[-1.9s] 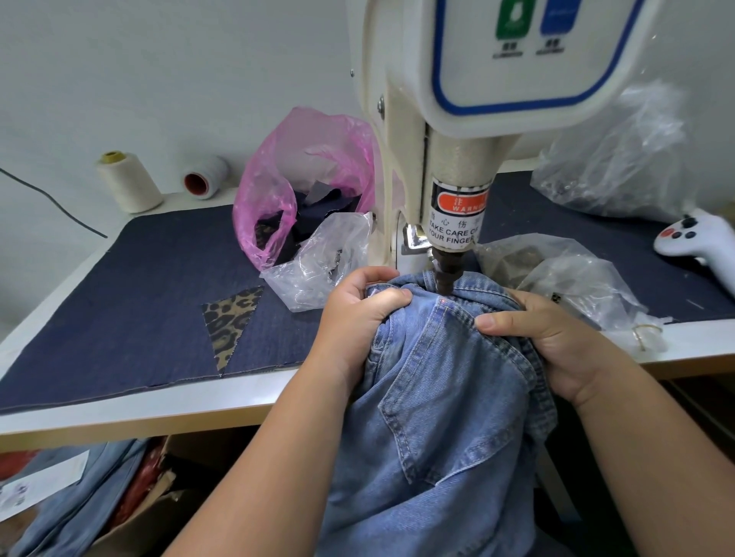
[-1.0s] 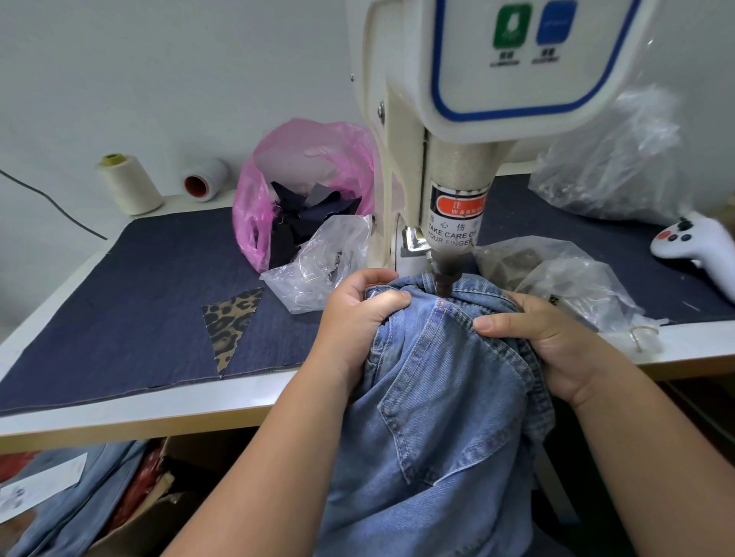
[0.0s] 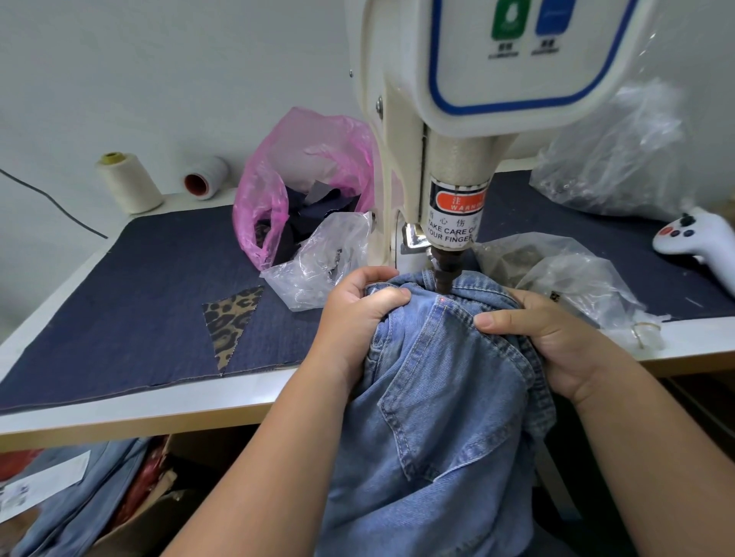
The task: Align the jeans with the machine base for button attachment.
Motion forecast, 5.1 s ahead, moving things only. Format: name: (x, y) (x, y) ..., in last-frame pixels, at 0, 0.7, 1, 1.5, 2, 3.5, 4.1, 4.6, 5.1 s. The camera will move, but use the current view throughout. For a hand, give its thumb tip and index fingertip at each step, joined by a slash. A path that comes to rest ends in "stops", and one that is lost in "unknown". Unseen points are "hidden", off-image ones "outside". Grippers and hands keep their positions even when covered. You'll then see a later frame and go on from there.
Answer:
light blue denim jeans: (439, 405) (439, 405) (439, 405) (438, 406) (439, 406) (438, 407) (437, 409) (437, 406) (429, 426)
left hand: (406, 296)/(401, 276) (405, 296)/(401, 275) (409, 297)/(403, 276) (409, 297)/(403, 276) (409, 298)/(402, 277) (406, 299)/(401, 277) (408, 299)/(403, 277) (408, 302)/(407, 277) (403, 329)/(411, 288)
right hand: (475, 330)/(446, 307) (474, 330)/(445, 305) (475, 330)/(446, 307) (473, 329)/(446, 306) (474, 330)/(447, 307) (475, 332)/(448, 304) (475, 333)/(442, 304) (473, 338)/(445, 303) (470, 383)/(438, 328)

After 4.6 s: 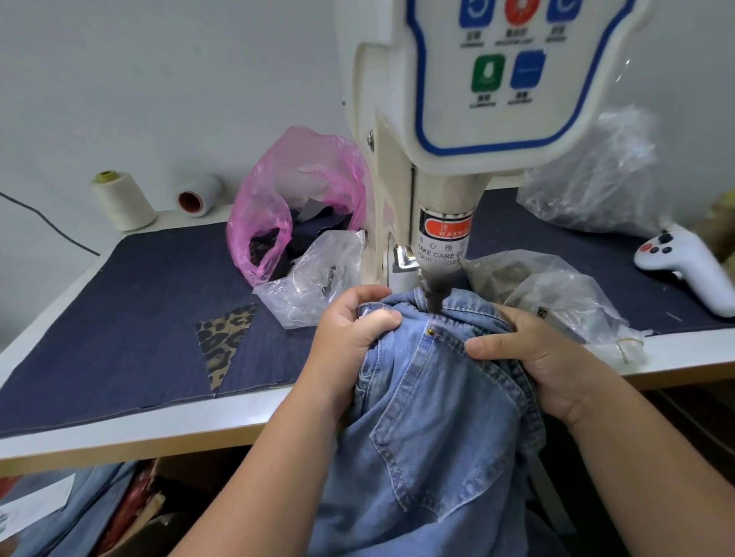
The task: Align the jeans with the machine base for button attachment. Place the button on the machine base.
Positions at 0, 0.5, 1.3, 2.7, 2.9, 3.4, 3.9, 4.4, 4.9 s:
light blue denim jeans: (430, 423) (422, 445) (401, 488) (174, 340) (219, 364) (182, 347) stops
left hand: (400, 320)/(398, 295) (394, 348)/(401, 307) (420, 459)/(430, 401) (69, 190)/(11, 183) (194, 259)/(100, 252) (322, 283)/(330, 282) (319, 281)/(327, 283) (331, 255)/(337, 263) (415, 307)/(421, 312)
right hand: (463, 355)/(436, 321) (460, 402)/(428, 346) (430, 484)/(404, 378) (287, 374)/(277, 334) (431, 364)/(426, 339) (558, 320)/(539, 332) (537, 315)/(542, 331) (542, 313)/(549, 332) (543, 318)/(550, 337)

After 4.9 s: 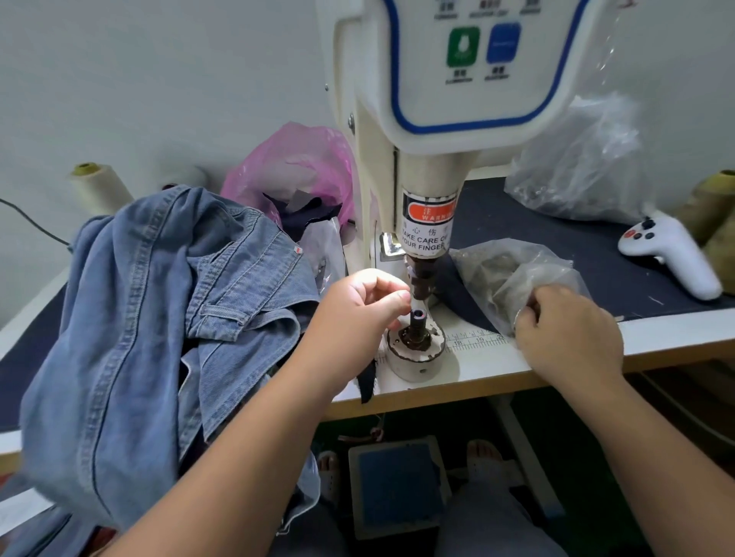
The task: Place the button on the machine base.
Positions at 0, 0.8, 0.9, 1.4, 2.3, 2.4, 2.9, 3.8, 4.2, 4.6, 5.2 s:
light blue denim jeans: (170, 339) (170, 339) (170, 339) (170, 339) (170, 339) (170, 339) (170, 339) (170, 339) (170, 339) (170, 339) (199, 356)
small brass button cap: hidden hidden hidden hidden (463, 310) (437, 310) (426, 295) (421, 298) (419, 297) (419, 297) hidden
left hand: (404, 295)/(409, 300) (420, 311)/(422, 319) (419, 312)/(424, 316) (389, 288)/(393, 289) (338, 304)/(346, 305) (339, 303)/(346, 305) (340, 304)/(350, 306) (340, 306)/(350, 308) (340, 306)/(351, 308) (341, 308)/(352, 309) (252, 224)/(246, 210)
right hand: (531, 305)/(537, 323) (531, 306)/(536, 322) (530, 307)/(537, 321) (530, 302)/(531, 315) (465, 309)/(478, 293) (438, 308)/(449, 297) (426, 296)/(435, 285) (413, 302)/(436, 290) (423, 300)/(443, 288) (428, 309)/(446, 291) (439, 346)/(445, 339)

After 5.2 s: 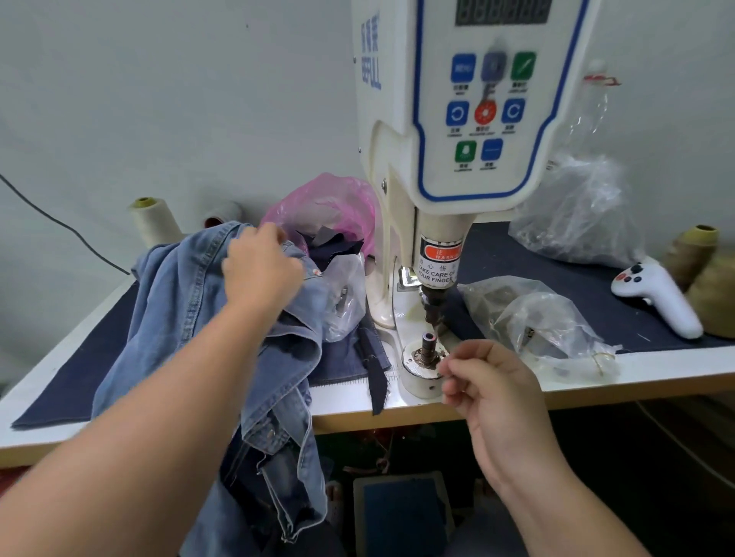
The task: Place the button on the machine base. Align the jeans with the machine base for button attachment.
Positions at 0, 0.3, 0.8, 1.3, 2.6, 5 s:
light blue denim jeans: (235, 368) (246, 368) (224, 359) (291, 348) (415, 437) (376, 487)
left hand: (289, 256)/(284, 244) (267, 289)/(213, 233) (209, 276)/(201, 265) (344, 376)/(328, 359) (319, 409)/(332, 315) (309, 401)/(330, 349)
right hand: (446, 364)/(451, 356) (416, 386)/(416, 377) (382, 401)/(378, 389) (349, 318)/(333, 272) (515, 418)/(528, 359) (449, 434)/(457, 374)

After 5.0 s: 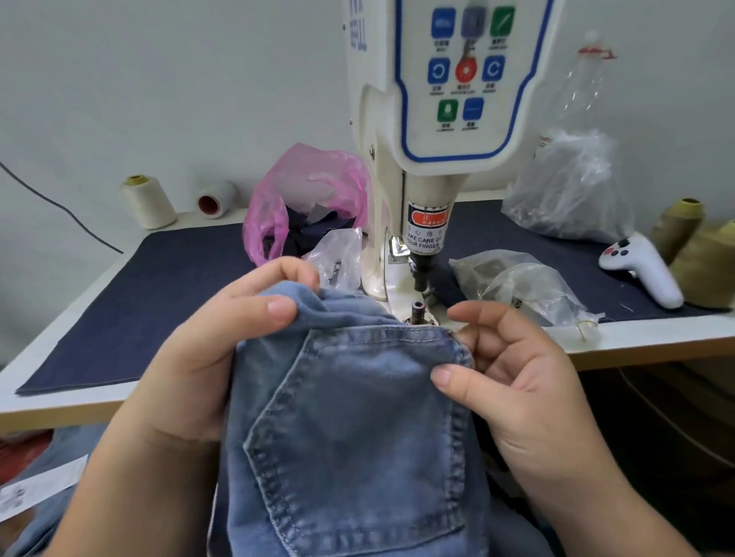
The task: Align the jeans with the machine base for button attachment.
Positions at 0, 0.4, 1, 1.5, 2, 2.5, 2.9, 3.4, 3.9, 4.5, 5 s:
light blue denim jeans: (362, 431) (369, 456) (374, 494) (380, 432) (400, 432) (399, 457) (408, 437) (412, 396) (416, 387) (421, 397) (419, 399)
left hand: (295, 340)/(317, 301) (366, 370)/(346, 400) (423, 443)/(445, 370) (370, 300)/(375, 252) (394, 328)/(407, 271) (400, 387)/(404, 374) (396, 393)/(404, 389) (395, 320)/(395, 329) (396, 320)/(395, 324) (394, 308)/(391, 318) (392, 310)/(396, 316)
right hand: (431, 383)/(439, 327) (439, 377)/(484, 359) (427, 415)/(451, 389) (425, 378)/(427, 333) (448, 406)/(460, 388) (482, 408)/(495, 418) (459, 335)/(485, 362) (443, 313)/(465, 334) (437, 303)/(466, 313) (440, 312)/(467, 313) (445, 309)/(466, 312)

